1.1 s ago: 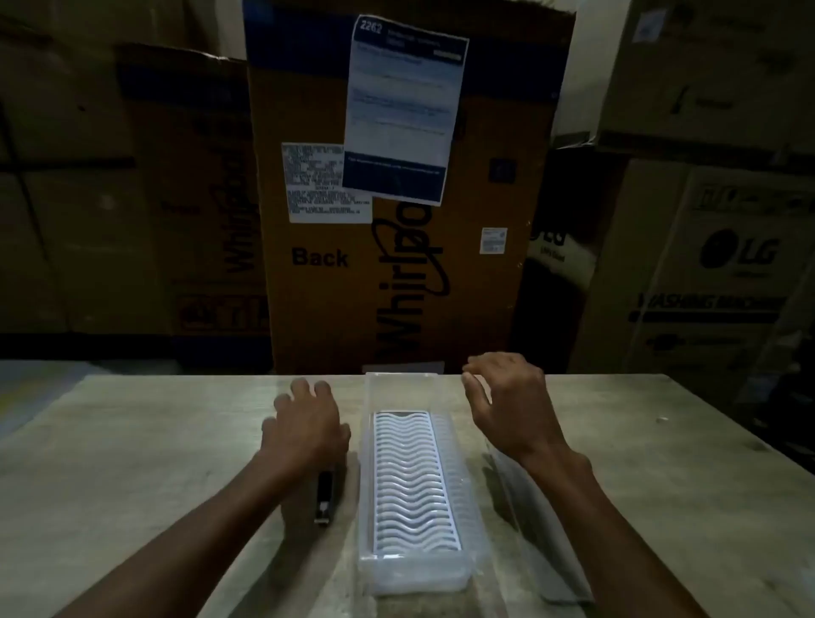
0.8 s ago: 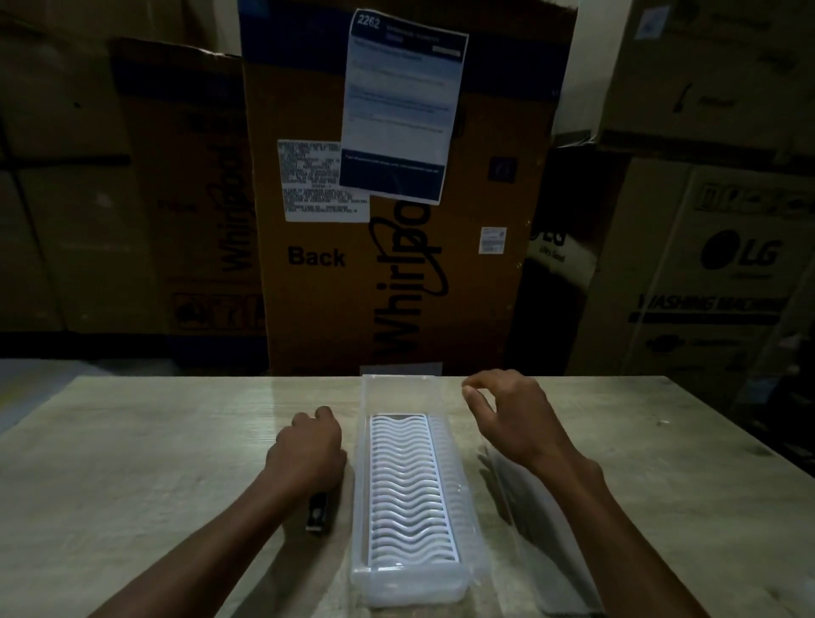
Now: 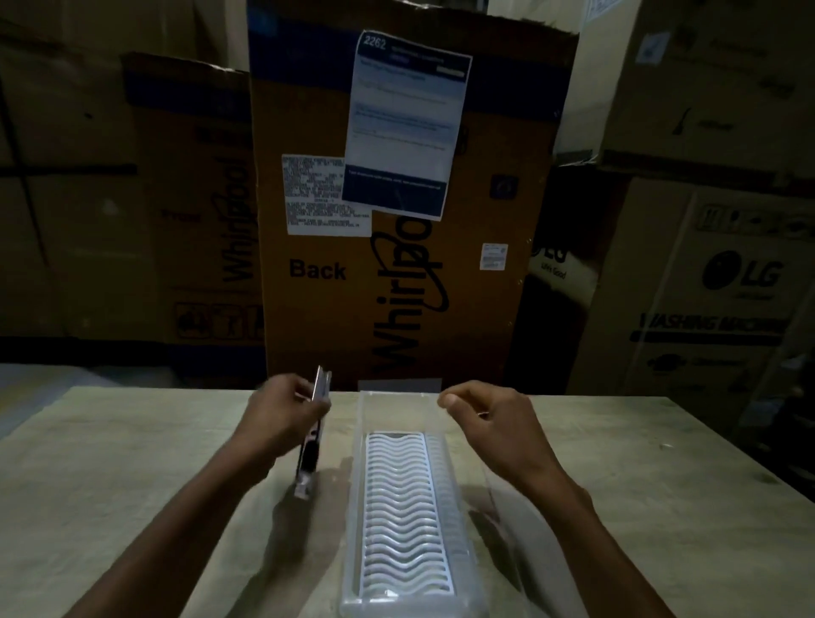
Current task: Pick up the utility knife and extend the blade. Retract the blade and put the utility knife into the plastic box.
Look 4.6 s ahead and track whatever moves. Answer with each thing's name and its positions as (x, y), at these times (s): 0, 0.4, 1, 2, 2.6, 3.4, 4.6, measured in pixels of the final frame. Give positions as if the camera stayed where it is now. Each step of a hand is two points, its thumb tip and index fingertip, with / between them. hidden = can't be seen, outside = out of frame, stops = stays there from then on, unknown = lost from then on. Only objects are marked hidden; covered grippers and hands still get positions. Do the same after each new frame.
silver and black utility knife: (312, 433) (392, 389) (407, 379) (453, 376) (467, 373) (413, 396) (395, 497)
left hand: (328, 399)/(328, 398) (392, 348)/(391, 337) (405, 361)/(421, 363) (428, 364)/(469, 406) (441, 382)/(479, 414) (403, 359)/(452, 375) (382, 373)/(343, 324)
right hand: (445, 395)/(438, 395) (393, 412)/(388, 387) (416, 402)/(419, 371) (457, 373)/(468, 312) (479, 361)/(491, 300) (461, 364)/(460, 327) (381, 508)/(393, 473)

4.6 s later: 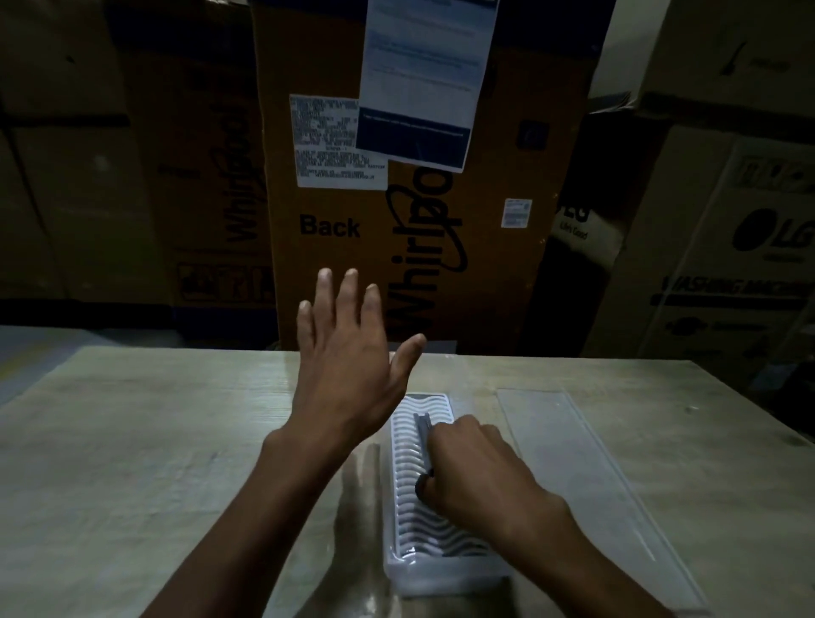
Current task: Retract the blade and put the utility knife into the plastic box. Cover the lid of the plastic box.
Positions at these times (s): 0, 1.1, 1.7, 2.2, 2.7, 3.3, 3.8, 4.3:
clear plastic lid: (583, 484) (595, 378) (444, 453) (444, 455) (443, 458) (434, 461) (438, 462) (438, 454)
left hand: (417, 332)/(369, 279) (398, 370)/(379, 374) (408, 400)/(391, 387) (409, 384)/(392, 354) (400, 385)/(394, 362) (396, 386)/(392, 365) (410, 395)/(399, 387) (436, 428)/(410, 397)
right hand: (412, 470)/(422, 435) (590, 302)/(545, 308) (463, 390)/(470, 376) (455, 397)/(449, 367) (433, 397)/(445, 372) (424, 420)/(432, 396) (429, 424)/(434, 419) (441, 429)/(427, 408)

